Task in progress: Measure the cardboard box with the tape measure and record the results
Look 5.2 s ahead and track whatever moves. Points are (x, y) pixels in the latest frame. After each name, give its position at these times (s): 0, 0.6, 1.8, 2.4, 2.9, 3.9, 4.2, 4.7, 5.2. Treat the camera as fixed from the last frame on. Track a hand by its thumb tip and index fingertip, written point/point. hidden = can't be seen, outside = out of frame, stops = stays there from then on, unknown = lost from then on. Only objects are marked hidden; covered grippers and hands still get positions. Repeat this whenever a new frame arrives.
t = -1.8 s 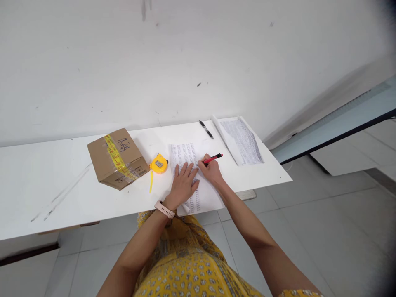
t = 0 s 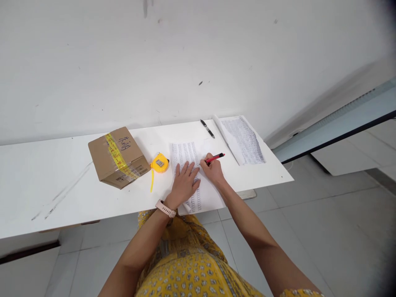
yellow tape measure: (160, 163) (159, 162) (117, 223) (116, 240) (100, 245) (59, 208) (57, 210) (58, 207) (60, 204)
red pen: (214, 158) (155, 196) stops
left hand: (198, 179)/(199, 169) (166, 169)/(160, 156) (115, 219)/(126, 201) (108, 236)/(123, 206) (100, 240)/(117, 208) (50, 215)/(85, 190) (49, 221)/(86, 193) (49, 217)/(86, 189) (52, 213)/(88, 187)
right hand: (201, 160)/(207, 164) (204, 164)/(195, 155) (92, 138)/(105, 142) (116, 151)/(116, 156) (116, 146)/(121, 151) (137, 185)/(143, 183) (137, 185)/(145, 183) (135, 184)/(147, 189) (136, 181)/(150, 187)

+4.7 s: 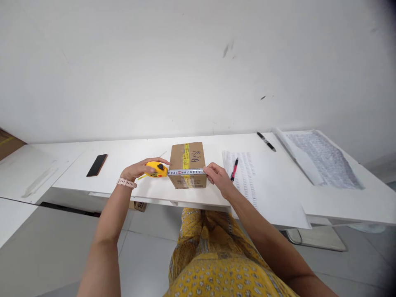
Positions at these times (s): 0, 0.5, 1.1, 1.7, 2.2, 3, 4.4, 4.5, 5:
cardboard box with yellow tape: (187, 164) (187, 164) (187, 164) (187, 164) (183, 154) stops
yellow tape measure: (157, 170) (158, 168) (157, 181) (160, 212) (174, 184) (181, 183) (214, 219) (219, 216) (219, 170)
red pen: (235, 169) (235, 169) (235, 169) (235, 169) (235, 169) (235, 169) (235, 169) (235, 169) (242, 164)
left hand: (155, 173)/(169, 164) (157, 170)/(170, 163) (156, 195)/(173, 174) (158, 215)/(167, 194) (178, 182)/(179, 171) (188, 181)/(184, 171) (219, 234)/(221, 200) (226, 231)/(220, 191) (229, 181)/(220, 155)
right hand: (203, 167)/(210, 175) (203, 166)/(211, 175) (206, 167)/(216, 173) (195, 179)/(192, 163) (189, 145)/(187, 140) (191, 139)/(181, 135) (252, 175)/(241, 171) (249, 186)/(239, 181) (237, 159)/(240, 155)

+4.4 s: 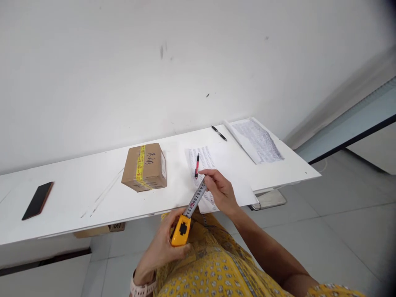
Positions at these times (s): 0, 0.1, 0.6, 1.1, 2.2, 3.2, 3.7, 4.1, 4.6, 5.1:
yellow tape measure: (181, 231) (185, 226) (177, 179) (199, 159) (205, 153) (199, 161) stops
red pen: (197, 166) (197, 166) (199, 165) (231, 150) (215, 152) (233, 163) (231, 157) stops
left hand: (188, 246)/(185, 208) (193, 240)/(184, 198) (187, 188)/(175, 163) (201, 163)/(203, 150) (195, 180)/(197, 166) (212, 195)/(220, 188) (221, 188)/(219, 172) stops
right hand: (204, 178)/(196, 175) (204, 188)/(197, 185) (196, 159)/(199, 155) (231, 153)/(229, 147) (201, 162)/(207, 151) (218, 156)/(219, 162) (217, 159)/(222, 164) stops

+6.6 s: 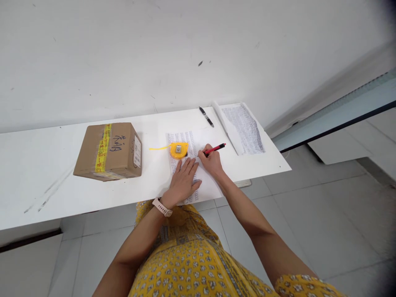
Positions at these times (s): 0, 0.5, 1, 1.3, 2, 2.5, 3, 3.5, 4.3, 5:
yellow tape measure: (179, 150) (179, 150) (179, 150) (179, 150) (176, 183) (106, 219) (91, 227) (82, 234) (49, 163) (62, 159)
red pen: (213, 149) (214, 149) (213, 149) (210, 156) (192, 155) stops
left hand: (200, 180)/(198, 164) (200, 180)/(198, 163) (200, 180)/(198, 164) (192, 171)/(194, 161) (186, 193)/(169, 163) (98, 223)/(108, 198) (68, 218)/(98, 205) (62, 230)/(91, 210) (40, 155)/(52, 150) (35, 141)/(48, 139)
right hand: (200, 152)/(204, 155) (200, 151)/(205, 155) (201, 150)/(205, 154) (209, 150)/(204, 146) (177, 167)/(170, 169) (96, 119)/(116, 131) (105, 129)/(110, 134) (107, 123)/(114, 129) (115, 165)/(127, 170) (114, 170)/(124, 173)

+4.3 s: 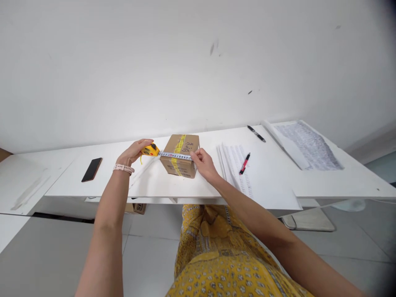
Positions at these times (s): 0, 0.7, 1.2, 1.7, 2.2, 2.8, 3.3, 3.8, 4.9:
cardboard box with yellow tape: (181, 155) (181, 155) (181, 155) (181, 155) (181, 154) (183, 144) stops
yellow tape measure: (150, 150) (154, 150) (157, 165) (162, 187) (151, 185) (168, 152) (180, 143) (177, 135) (182, 170)
right hand: (191, 152)/(196, 158) (190, 156)/(193, 161) (190, 156)/(194, 162) (191, 148)/(195, 153) (187, 174)/(182, 154) (193, 135)/(186, 128) (192, 129)/(182, 123) (191, 129)/(180, 125) (192, 127)/(184, 122)

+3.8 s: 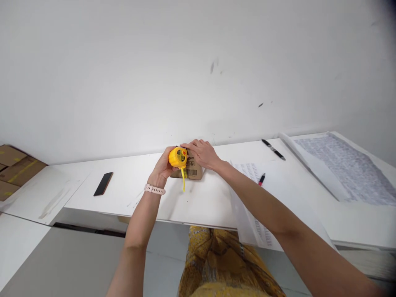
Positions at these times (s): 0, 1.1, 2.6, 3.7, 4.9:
yellow tape measure: (178, 158) (183, 196) (262, 160) (246, 166) (246, 166)
red pen: (261, 180) (261, 180) (258, 186) (300, 190) (294, 188)
left hand: (177, 146)/(180, 151) (180, 190)/(184, 184) (264, 163)/(264, 149) (252, 214)/(264, 208) (268, 208)/(269, 195)
right hand: (193, 150)/(182, 146) (194, 148)/(186, 142) (258, 175)/(261, 172) (274, 177)/(278, 184) (272, 182)/(285, 189)

